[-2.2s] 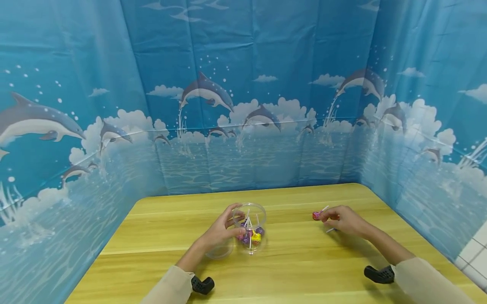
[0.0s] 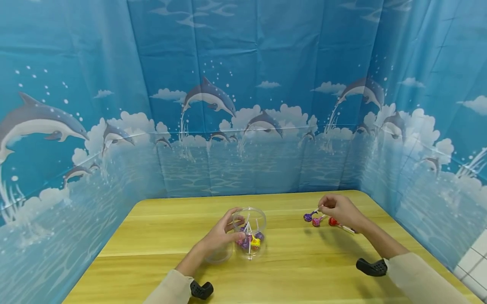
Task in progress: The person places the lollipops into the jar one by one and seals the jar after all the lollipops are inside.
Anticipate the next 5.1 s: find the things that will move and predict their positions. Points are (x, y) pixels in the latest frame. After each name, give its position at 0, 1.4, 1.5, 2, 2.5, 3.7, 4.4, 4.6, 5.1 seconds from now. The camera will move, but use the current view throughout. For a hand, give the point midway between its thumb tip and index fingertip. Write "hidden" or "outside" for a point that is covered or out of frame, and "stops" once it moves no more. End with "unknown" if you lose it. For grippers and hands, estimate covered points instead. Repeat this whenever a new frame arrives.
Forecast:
purple lollipop: (309, 217) (258, 209) (255, 212) (252, 229) hidden hidden hidden hidden hidden
right hand: (325, 208) (278, 200) (274, 201) (261, 215) (259, 216) (286, 209) (309, 206) (318, 206) (336, 206)

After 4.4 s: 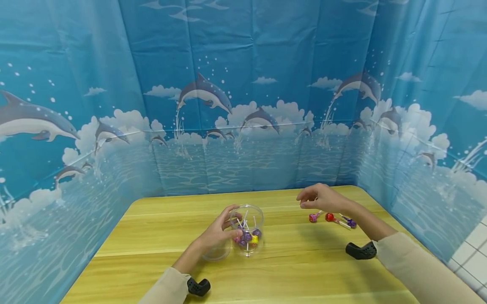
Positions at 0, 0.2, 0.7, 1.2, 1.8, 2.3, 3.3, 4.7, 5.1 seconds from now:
purple lollipop: (351, 223) (351, 223) (351, 223) (351, 223) (351, 223) (343, 218) (308, 200) (253, 208) (250, 216)
right hand: (306, 203) (315, 203) (333, 203) (342, 207) (342, 210) (343, 205) (321, 189) (267, 195) (256, 204)

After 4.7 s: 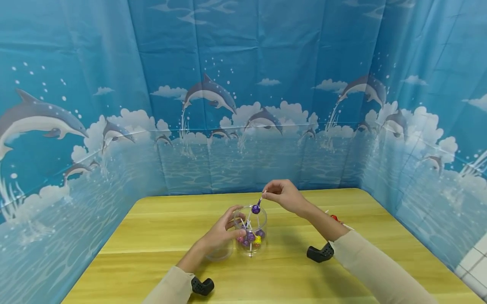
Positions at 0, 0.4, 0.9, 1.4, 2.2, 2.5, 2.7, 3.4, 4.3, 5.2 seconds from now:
purple lollipop: (256, 208) (253, 216) (255, 225) stops
red lollipop: (335, 218) (335, 218) (335, 218) (335, 218) (335, 218) (335, 218) (335, 218) (334, 220) (328, 214) (305, 204)
right hand: (270, 195) (259, 204) (262, 204) (281, 202) (325, 204) (337, 210) (348, 217) (351, 226) (345, 214) (323, 203)

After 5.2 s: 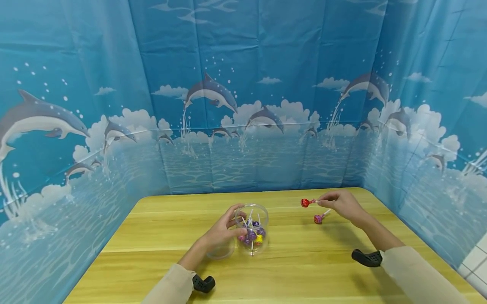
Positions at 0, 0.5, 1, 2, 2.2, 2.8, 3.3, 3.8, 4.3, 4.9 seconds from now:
red lollipop: (307, 203) (293, 199) (276, 198) (249, 228) (248, 235) (248, 241) stops
right hand: (324, 202) (310, 197) (293, 197) (261, 221) (258, 223) (259, 214) (277, 205) (306, 195) (324, 196) (331, 204)

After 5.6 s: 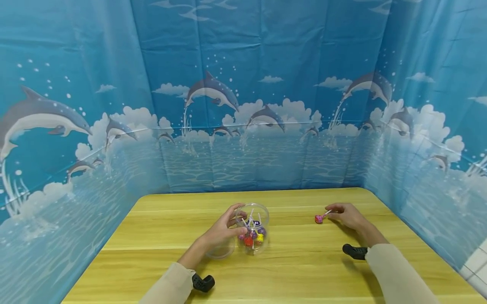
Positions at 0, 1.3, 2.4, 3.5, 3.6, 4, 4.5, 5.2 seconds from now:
pink lollipop: (320, 218) (311, 207) (274, 199) (261, 229) (261, 230) (263, 231) (263, 231) hidden
right hand: (334, 212) (328, 203) (292, 192) (268, 216) (268, 216) (260, 210) (263, 200) (261, 216)

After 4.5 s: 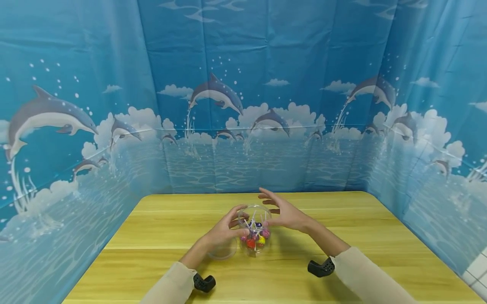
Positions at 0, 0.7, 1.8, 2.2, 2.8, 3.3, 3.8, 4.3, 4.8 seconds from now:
clear plastic jar lid: (222, 246) (222, 246) (222, 245) (223, 244) (225, 225) (228, 213) (234, 205) (252, 205) (258, 214)
left hand: (256, 216) (256, 215) (225, 242) (228, 242) (232, 220) (236, 207) (246, 199) (264, 203) (271, 214)
right hand: (266, 202) (264, 218) stops

